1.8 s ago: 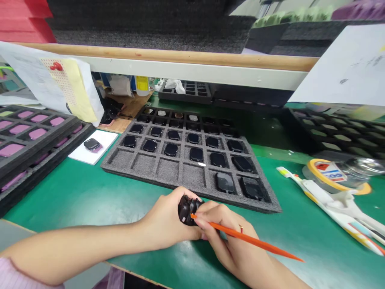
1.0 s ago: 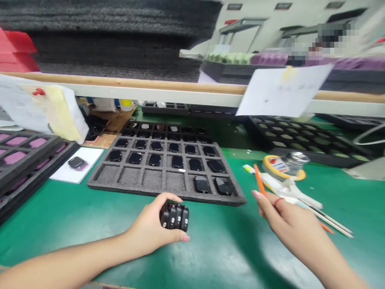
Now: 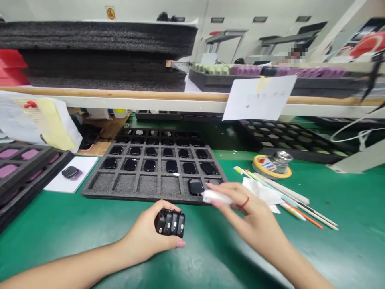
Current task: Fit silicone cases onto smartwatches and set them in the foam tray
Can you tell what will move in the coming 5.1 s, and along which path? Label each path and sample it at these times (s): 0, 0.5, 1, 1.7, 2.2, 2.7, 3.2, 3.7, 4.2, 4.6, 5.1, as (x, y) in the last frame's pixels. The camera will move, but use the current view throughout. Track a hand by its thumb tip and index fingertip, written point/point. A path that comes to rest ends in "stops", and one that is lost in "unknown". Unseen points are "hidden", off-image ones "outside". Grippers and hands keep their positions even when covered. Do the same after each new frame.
small folded white cloth: (215, 197) (185, 219) (173, 225) (171, 234) (242, 196) (237, 199) stops
white wiping cloth: (262, 193) (262, 193) (262, 193) (262, 193) (262, 193) (272, 180) (182, 223) (189, 217) (204, 213) stops
black smartwatch: (181, 225) hidden hidden hidden (183, 228) (181, 226) (181, 228) (183, 227) (179, 230) (186, 234) (194, 233)
black smartwatch: (174, 223) (176, 225) hidden hidden (176, 225) (175, 224) (175, 225) (177, 226) (170, 227) (177, 231) (186, 231)
black smartwatch: (168, 222) (171, 223) (170, 222) (170, 224) (169, 224) (168, 222) (170, 223) (171, 224) (162, 226) (168, 230) (176, 230)
black smartwatch: (161, 222) (164, 222) (164, 222) (163, 223) (162, 223) (160, 223) (163, 223) (164, 224) (154, 226) (157, 230) (166, 230)
left hand: (186, 245)/(177, 214) (188, 246)/(177, 217) (187, 245)/(177, 217) (187, 245)/(177, 216) (185, 247)/(178, 217) (187, 247)/(176, 214) (188, 246)/(175, 216) (188, 248)/(176, 216) (184, 243)/(178, 210) (189, 251)/(180, 216) (168, 217)/(186, 214)
right hand: (218, 198)/(209, 189) (182, 219)/(178, 229) (184, 222)/(177, 233) (180, 225)/(174, 233) (247, 193)/(247, 196) (263, 187)/(271, 193) (177, 218)/(175, 222) (188, 206)/(186, 210) (162, 236)/(154, 193) (163, 243)/(164, 190) (164, 245)/(177, 181)

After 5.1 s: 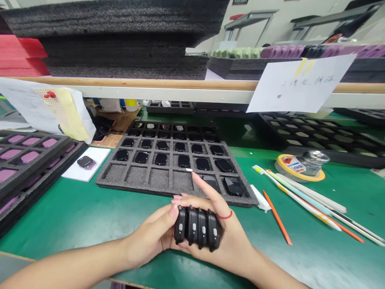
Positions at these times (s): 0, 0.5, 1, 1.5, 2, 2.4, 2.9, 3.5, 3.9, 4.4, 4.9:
black smartwatch: (213, 230) (208, 233) (211, 231) (211, 230) (212, 230) (207, 232) (200, 229) (211, 232) (211, 235) (206, 239) (200, 240)
black smartwatch: (203, 228) (197, 230) (201, 229) (201, 228) (202, 229) (197, 228) (191, 226) (201, 230) (201, 233) (196, 232) (190, 235)
black smartwatch: (192, 226) (188, 224) (191, 227) (191, 227) (192, 226) (187, 225) (182, 224) (192, 229) (192, 230) (186, 229) (180, 233)
black smartwatch: (180, 224) (177, 221) (180, 225) (180, 225) (180, 225) (176, 223) (173, 223) (181, 228) (181, 225) (176, 228) (170, 231)
left hand: (185, 212)/(201, 210) (202, 229)/(199, 220) (207, 263)/(207, 228) (210, 272)/(211, 225) (211, 262)/(211, 229) (211, 255)/(205, 219) (214, 258)/(198, 214) (203, 260)/(202, 219) (196, 230)/(201, 211) (204, 244)/(200, 215) (213, 266)/(203, 226)
right hand: (177, 240)/(195, 174) (183, 235)/(188, 178) (178, 244)/(191, 175) (178, 242)/(194, 175) (177, 246)/(194, 174) (176, 243)/(192, 177) (173, 239)/(186, 178) (179, 240)/(192, 177) (183, 236)/(193, 178) (179, 239)/(186, 188) (176, 264)/(188, 196)

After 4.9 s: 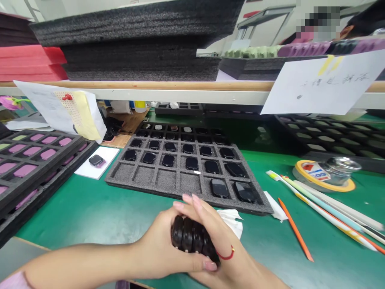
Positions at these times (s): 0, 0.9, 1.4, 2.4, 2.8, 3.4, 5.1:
black smartwatch: (208, 244) (210, 246) (216, 238) (208, 236) (208, 242) (194, 218) (196, 228)
black smartwatch: (198, 238) (200, 243) (206, 236) (198, 233) (198, 240) (183, 218) (185, 223)
black smartwatch: (188, 235) (189, 242) (196, 235) (188, 232) (188, 241) (175, 221) (176, 217)
black smartwatch: (177, 232) (179, 243) (186, 237) (178, 230) (177, 242) (167, 218) (167, 220)
left hand: (222, 273)/(211, 230) (208, 262)/(212, 229) (212, 269)/(210, 202) (218, 269)/(210, 229) (211, 262)/(212, 227) (189, 209)/(204, 214) (186, 215)/(203, 215)
right hand: (182, 267)/(197, 198) (220, 241)/(196, 186) (178, 253)/(200, 179) (184, 273)/(193, 189) (185, 269)/(181, 204) (194, 239)/(199, 226) unknown

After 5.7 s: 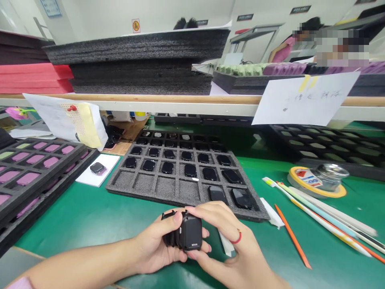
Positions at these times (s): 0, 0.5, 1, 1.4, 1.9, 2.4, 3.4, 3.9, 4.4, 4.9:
black smartwatch: (192, 233) (187, 188) stops
black smartwatch: (180, 233) (184, 225) (182, 223) (187, 231) (187, 232) (185, 234) (167, 187) stops
black smartwatch: (173, 234) (174, 229) (170, 228) (173, 231) (174, 233) (173, 233) (182, 255) (178, 226) (183, 230) (183, 229)
black smartwatch: (167, 230) (165, 227) (163, 230) (166, 232) (166, 234) (167, 232) (171, 241) (166, 231) (168, 233) (168, 234)
clear protective film: hidden hidden hidden (214, 192) (196, 218) hidden hidden hidden hidden hidden
clear protective film: hidden hidden hidden hidden hidden hidden hidden hidden (213, 194) (194, 217)
left hand: (182, 210)/(201, 224) (183, 211)/(192, 218) (177, 197)/(190, 223) (181, 202)/(196, 223) (181, 204)/(194, 223) (183, 207)/(192, 226) (198, 238)/(194, 245) (176, 198)/(188, 228) (179, 200)/(198, 225) (178, 199)/(193, 227)
right hand: (193, 237)/(191, 206) (192, 192)/(189, 179) (184, 227)/(185, 231) (229, 192)/(227, 198) (213, 231)/(204, 228) (180, 256)/(181, 218) (167, 194)/(168, 179) (180, 242)/(187, 235) (223, 190)/(223, 201) (216, 234)/(201, 228)

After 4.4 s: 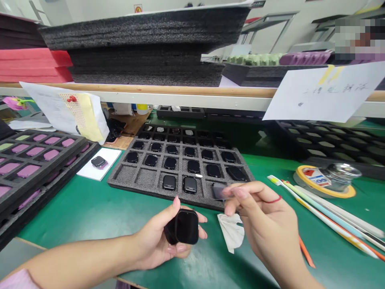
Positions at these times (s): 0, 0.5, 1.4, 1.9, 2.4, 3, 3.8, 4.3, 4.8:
black smartwatch: (187, 227) (188, 226) (190, 230) (191, 188) (149, 179) (146, 176) stops
black smartwatch: (171, 230) (171, 231) (172, 230) (174, 222) (181, 255) (180, 224) stops
clear protective film: (220, 191) (200, 215) hidden hidden hidden hidden hidden hidden hidden
clear protective film: hidden hidden hidden hidden hidden hidden (202, 181) (195, 200) (197, 199)
left hand: (183, 196)/(202, 222) (183, 195)/(197, 224) (185, 198)/(196, 228) (194, 214)/(191, 225) (195, 215)/(198, 267) (179, 192)/(193, 219) (175, 188)/(198, 215) (176, 189)/(198, 216) (186, 199)/(200, 218)
right hand: (232, 187)/(231, 198) (223, 233)/(209, 227) (183, 243)/(187, 212) (184, 196)/(183, 178) (149, 185)/(149, 170) (175, 203)/(176, 196) (216, 198)/(219, 192) (212, 210)/(207, 206) (207, 197)/(204, 198)

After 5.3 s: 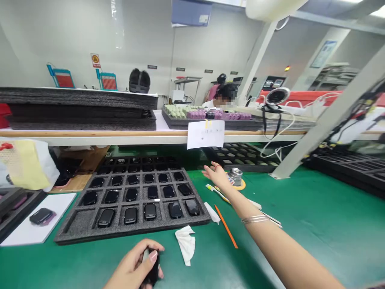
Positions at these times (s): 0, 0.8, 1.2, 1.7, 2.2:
orange stick tool: (226, 226) (260, 167) (221, 193) outside outside
black smartwatch: (152, 267) (160, 267) (160, 277) stops
left hand: (159, 249)/(161, 251) (164, 272)/(163, 264) (159, 271)/(166, 260) (161, 273)/(166, 266) (161, 272)/(166, 265)
right hand: (195, 166)/(196, 163) (243, 165)/(244, 166) (221, 189)/(216, 194) outside outside

